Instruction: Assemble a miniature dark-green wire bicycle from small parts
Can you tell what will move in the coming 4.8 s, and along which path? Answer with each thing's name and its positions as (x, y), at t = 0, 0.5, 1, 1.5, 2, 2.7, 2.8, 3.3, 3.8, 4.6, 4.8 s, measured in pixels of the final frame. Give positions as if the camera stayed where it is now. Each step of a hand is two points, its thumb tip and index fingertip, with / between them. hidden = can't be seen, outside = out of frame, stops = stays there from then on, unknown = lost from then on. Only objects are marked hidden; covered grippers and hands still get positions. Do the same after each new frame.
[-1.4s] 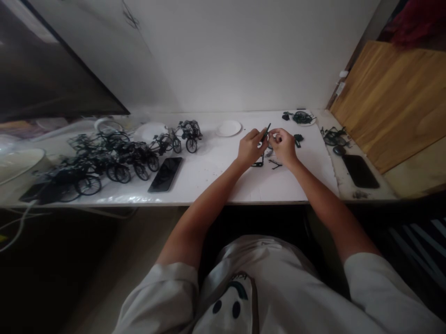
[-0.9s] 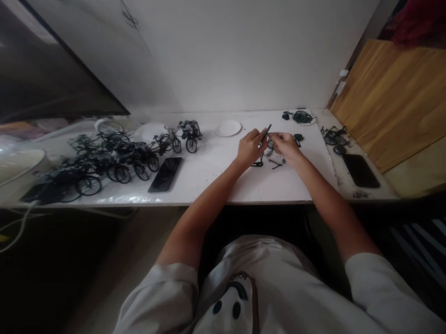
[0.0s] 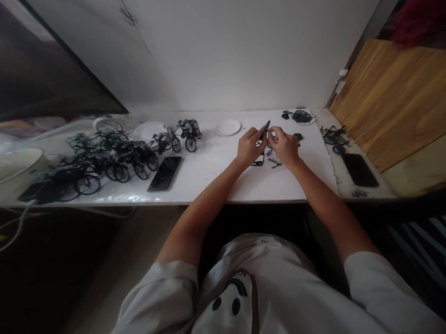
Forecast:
partly assembled dark-green miniature bicycle: (263, 139) (263, 138) (263, 138) (264, 139) (264, 139) (264, 139) (264, 139) (262, 139) (263, 139) (267, 129) (265, 129)

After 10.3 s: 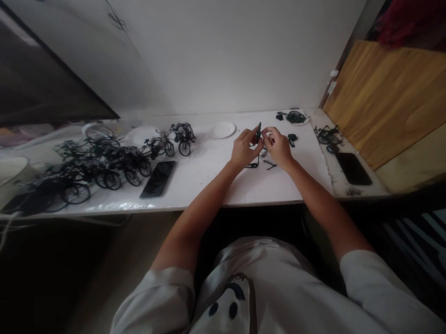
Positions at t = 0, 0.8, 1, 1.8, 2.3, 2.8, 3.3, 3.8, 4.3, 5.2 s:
left hand: (259, 139)/(260, 127) (258, 139)/(259, 139) (257, 138)/(259, 137) (258, 136)/(260, 135) (258, 138)/(261, 134) (256, 137)/(259, 135) (256, 140)/(259, 134) (257, 140)/(262, 133) (259, 139)/(262, 130) (260, 140)/(263, 128)

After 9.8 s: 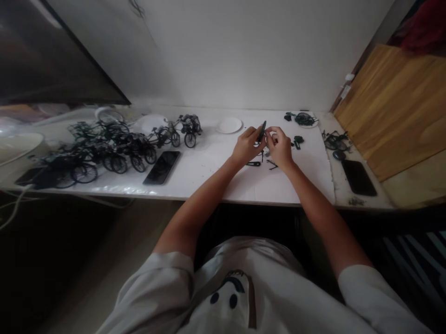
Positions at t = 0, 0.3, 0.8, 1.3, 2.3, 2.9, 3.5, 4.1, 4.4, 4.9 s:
partly assembled dark-green miniature bicycle: (261, 137) (262, 139) (262, 139) (262, 139) (262, 139) (261, 137) (262, 138) (262, 138) (262, 133) (260, 126)

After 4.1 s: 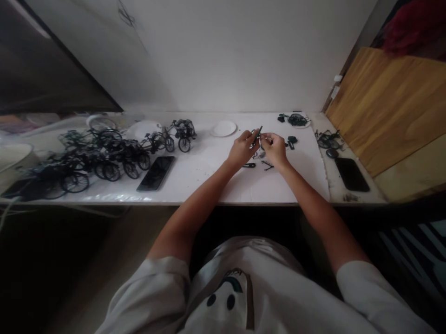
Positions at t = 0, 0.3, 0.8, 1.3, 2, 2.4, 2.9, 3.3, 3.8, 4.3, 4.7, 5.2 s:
partly assembled dark-green miniature bicycle: (256, 139) (255, 135) (253, 128) (255, 137) (256, 140) stops
left hand: (257, 140)/(260, 130) (256, 138)/(258, 129) (253, 135)/(250, 129) (255, 137)/(256, 129) (259, 147)/(258, 128) (259, 144)/(259, 129) (256, 143)/(258, 131) (256, 142)/(258, 132) (256, 142)/(258, 133) (256, 141)/(259, 133) stops

